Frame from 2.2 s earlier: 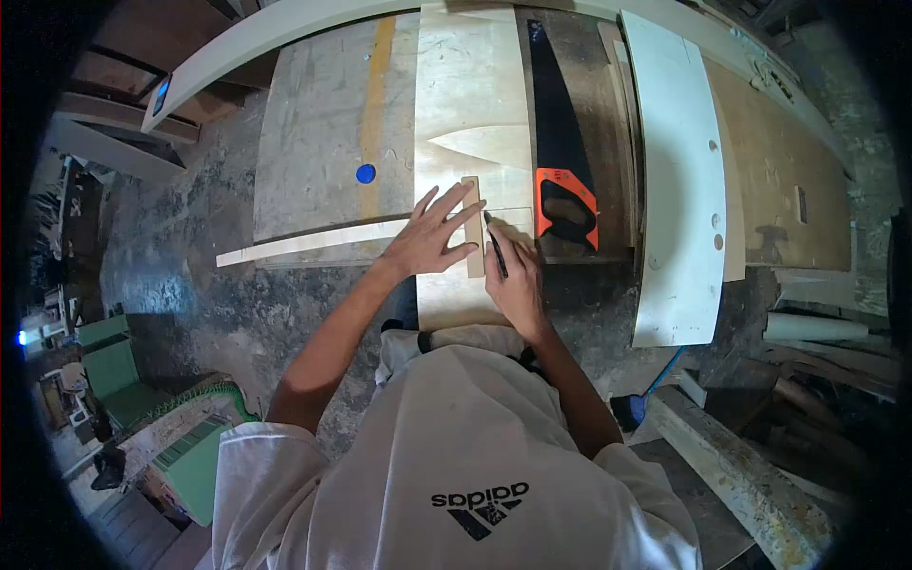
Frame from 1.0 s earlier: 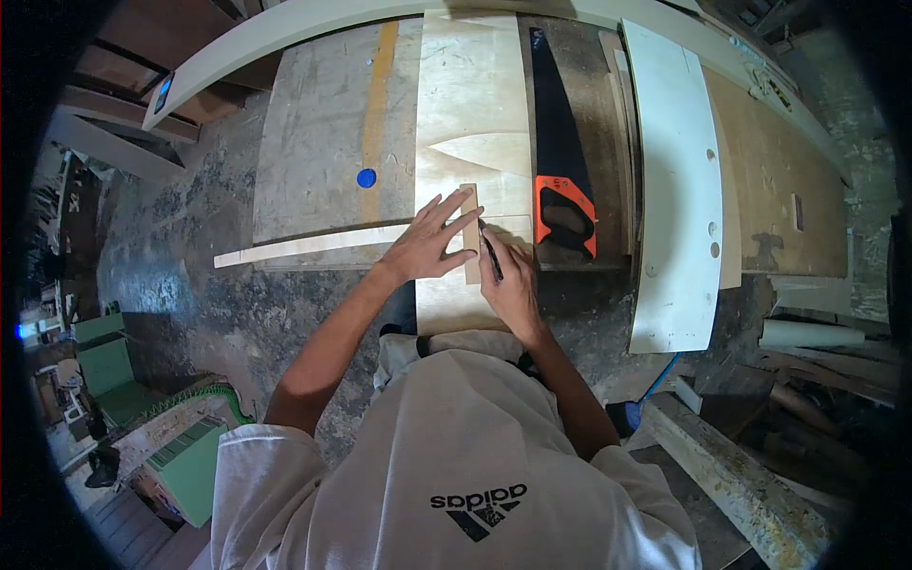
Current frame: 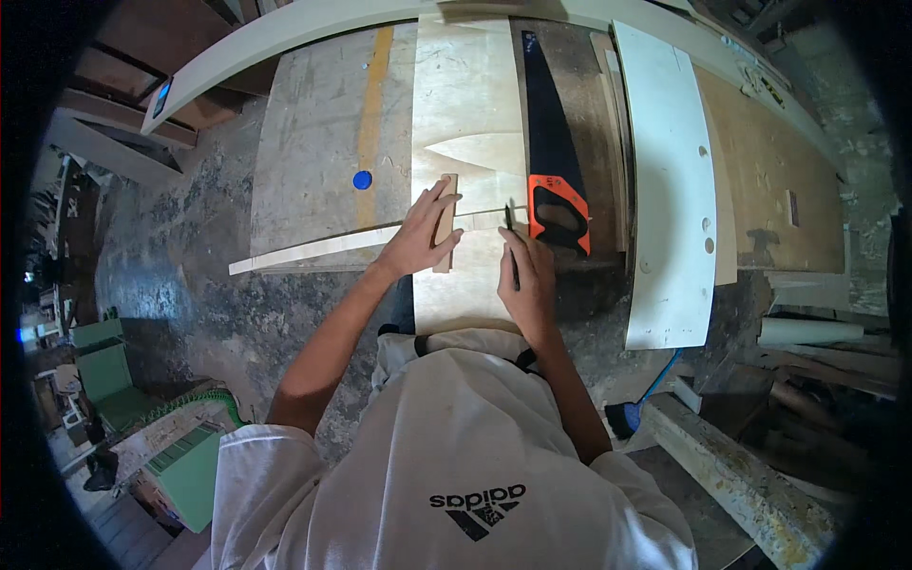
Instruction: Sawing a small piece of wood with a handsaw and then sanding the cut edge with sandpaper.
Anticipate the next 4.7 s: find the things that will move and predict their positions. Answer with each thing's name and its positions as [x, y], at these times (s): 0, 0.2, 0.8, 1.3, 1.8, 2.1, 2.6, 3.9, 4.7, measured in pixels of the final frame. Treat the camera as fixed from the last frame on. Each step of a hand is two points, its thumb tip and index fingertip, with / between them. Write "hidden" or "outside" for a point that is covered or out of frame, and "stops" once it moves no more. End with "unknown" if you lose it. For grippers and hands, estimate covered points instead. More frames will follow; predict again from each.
handsaw with orange handle: [553, 157] [553, 157] [553, 157] [553, 157] [553, 157] [551, 153] [571, 165] [479, 307] [490, 313]
long thin wooden strip: [373, 238] [366, 239] [350, 246] [350, 246] [350, 246] [356, 245] [367, 213] [379, 211] [382, 221]
short flat wooden piece: [446, 222] [435, 196] [361, 143] stops
black pencil: [512, 248] [517, 225] [439, 227] [385, 180] [336, 152] stops
left hand: [460, 231]/[459, 196] [441, 218]/[448, 188] [392, 182]/[402, 189] [381, 175]/[390, 177] [376, 198]/[371, 184] [404, 241]/[406, 217] [426, 210]/[431, 179] [478, 198]/[478, 186] [481, 194]/[478, 185]
right hand: [510, 250]/[506, 230] [511, 229]/[510, 208] [438, 243]/[430, 218] [438, 270]/[424, 237] [541, 270]/[547, 242] [555, 246]/[558, 209] [573, 232]/[583, 223] [476, 381]/[500, 362] [480, 375]/[500, 340]

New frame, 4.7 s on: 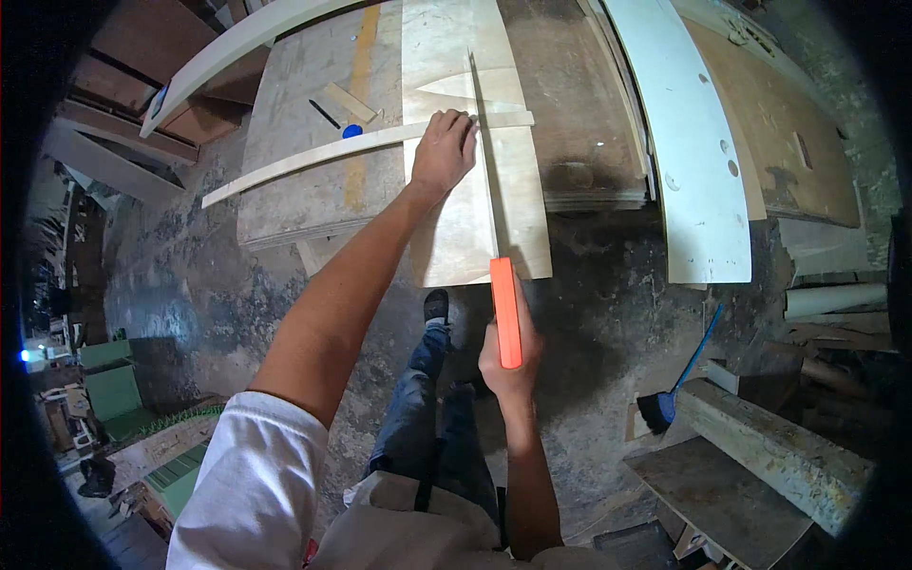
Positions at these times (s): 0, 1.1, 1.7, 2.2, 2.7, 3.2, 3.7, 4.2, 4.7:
handsaw with orange handle: [494, 228] [499, 269] [493, 229] [492, 238] [497, 262] [489, 268] [489, 258] [561, 235] [440, 233]
long thin wooden strip: [363, 141] [363, 139] [364, 139] [362, 142] [364, 139] [362, 140] [356, 136] [345, 130] [275, 119]
left hand: [475, 130]/[472, 122] [473, 131]/[469, 125] [473, 131]/[470, 124] [471, 131]/[468, 125] [472, 132]/[468, 122] [473, 131]/[469, 124] [479, 129]/[476, 119] [477, 138]/[484, 117] [348, 34]/[351, 47]
right hand: [493, 334]/[514, 282] [501, 383]/[517, 344] [496, 351]/[510, 313] [495, 352]/[506, 319] [499, 368]/[511, 334] [494, 370]/[515, 332] [495, 390]/[515, 355] [544, 400]/[574, 371] [477, 361]/[503, 317]

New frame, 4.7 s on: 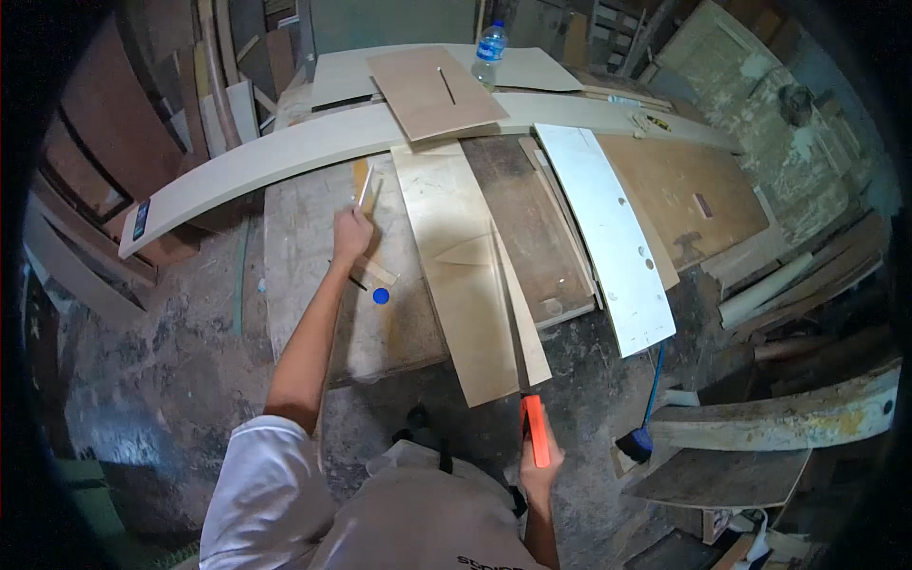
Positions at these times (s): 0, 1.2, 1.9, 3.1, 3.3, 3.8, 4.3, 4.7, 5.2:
handsaw with orange handle: [526, 378] [611, 391] [618, 365] [516, 440] [506, 464] [432, 484] [414, 434] [410, 404] [402, 396]
long thin wooden strip: [336, 292] [416, 289] [455, 288] [452, 272] [460, 273] [461, 275] stops
wide pale plywood board: [456, 256] [479, 262] [529, 250] [538, 247] stops
left hand: [370, 206]/[368, 216] [465, 285]/[442, 271] [503, 243]/[479, 241] [477, 372]/[502, 369] [481, 361]/[510, 360] [471, 362]/[498, 350] [484, 358]/[502, 347] [488, 353]/[505, 348] [489, 351]/[504, 347]
right hand: [533, 438]/[544, 409] [607, 418]/[616, 396] [622, 403]/[633, 378] [468, 504]/[488, 496] [447, 524]/[468, 518] [366, 520]/[390, 519] [341, 465]/[372, 470] [332, 424]/[364, 436] [320, 416]/[354, 427]

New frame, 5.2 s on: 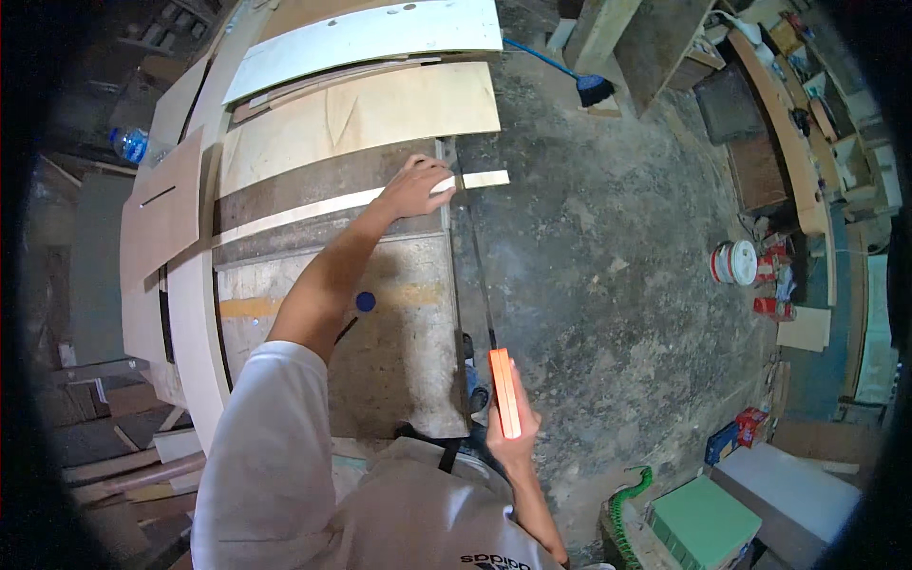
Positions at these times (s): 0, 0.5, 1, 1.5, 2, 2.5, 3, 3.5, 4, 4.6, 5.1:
handsaw with orange handle: [486, 299] [481, 300] [480, 303] [484, 305] [543, 412] [495, 435] [490, 439] [486, 438] [484, 436] stops
long thin wooden strip: [356, 199] [358, 200] [362, 197] [358, 199] [391, 349] [374, 367] [369, 367] [372, 362] stops
left hand: [451, 192]/[451, 176] [454, 194]/[453, 177] [453, 190]/[455, 176] [462, 194]/[460, 182] [519, 346]/[514, 330] [474, 369]/[477, 346] [460, 367]/[466, 347] [466, 361]/[468, 342] [467, 350]/[464, 343] [463, 350]/[461, 346] [465, 355]/[463, 336]
right hand: [497, 403]/[516, 364] [488, 399]/[504, 353] [484, 408]/[499, 366] [491, 401]/[506, 364] [535, 514]/[538, 510] [497, 513]/[510, 491] [493, 512]/[506, 491] [486, 510]/[501, 489] [482, 515]/[496, 491] [482, 507]/[495, 480] [486, 508]/[497, 481]

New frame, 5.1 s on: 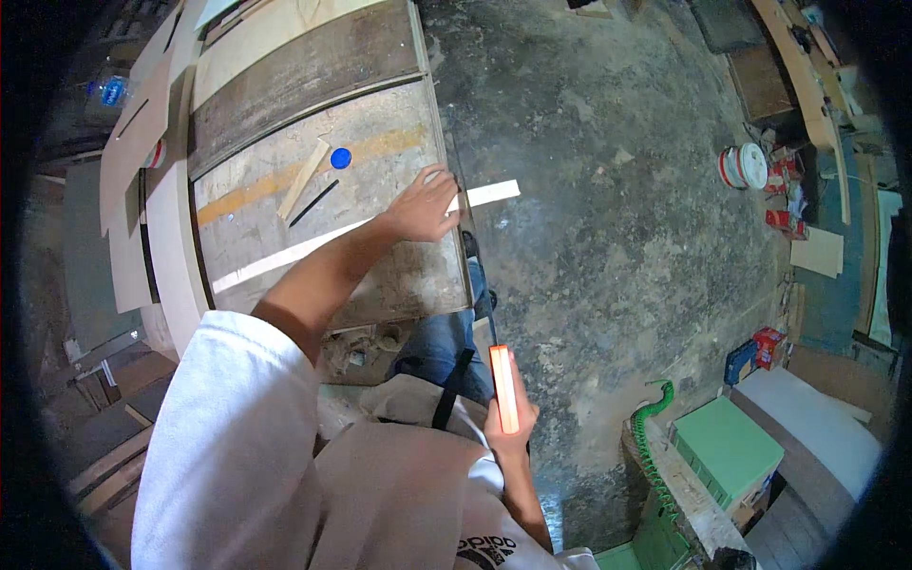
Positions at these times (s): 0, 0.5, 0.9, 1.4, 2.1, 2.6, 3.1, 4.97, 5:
handsaw with orange handle: [487, 294] [486, 304] [486, 290] [487, 289] [483, 265] [482, 266] [484, 260] [486, 283] [486, 280]
right hand: [498, 400]/[510, 360] [497, 413]/[507, 372] [496, 398]/[507, 354] [498, 396]/[508, 354] [499, 369]/[507, 324] [492, 376]/[503, 331] [496, 348]/[508, 307] [496, 372]/[504, 339] [495, 366]/[504, 333]

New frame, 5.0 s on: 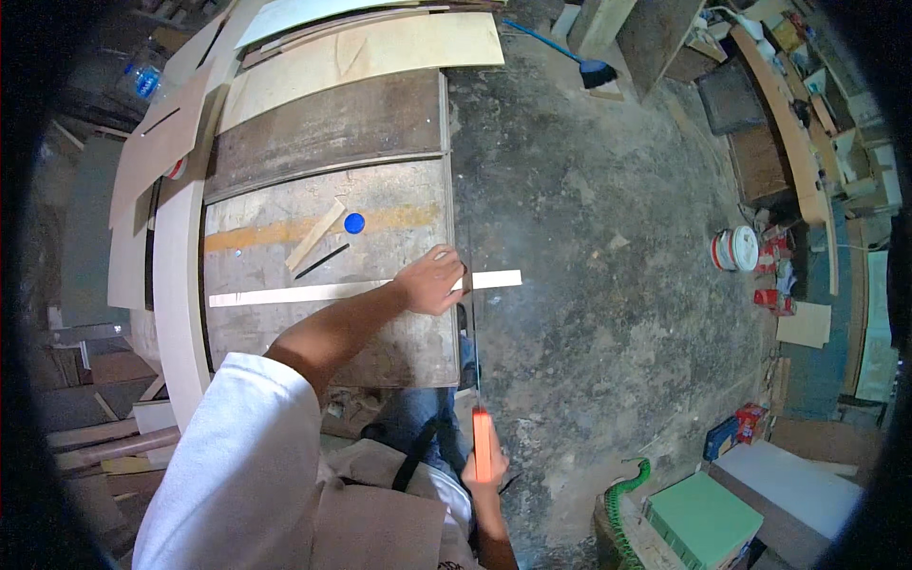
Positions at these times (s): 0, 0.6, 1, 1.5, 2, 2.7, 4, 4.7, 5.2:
handsaw with orange handle: [476, 359] [478, 321] [479, 326] [480, 326] [478, 325] [480, 365] [480, 317] [478, 314] [481, 366]
right hand: [477, 439]/[488, 410] [479, 411]/[491, 377] [478, 418]/[490, 386] [478, 417]/[491, 386] [477, 418]/[491, 383] [481, 451]/[491, 422] [483, 407]/[493, 371] [477, 399]/[490, 362] [484, 448]/[495, 417]

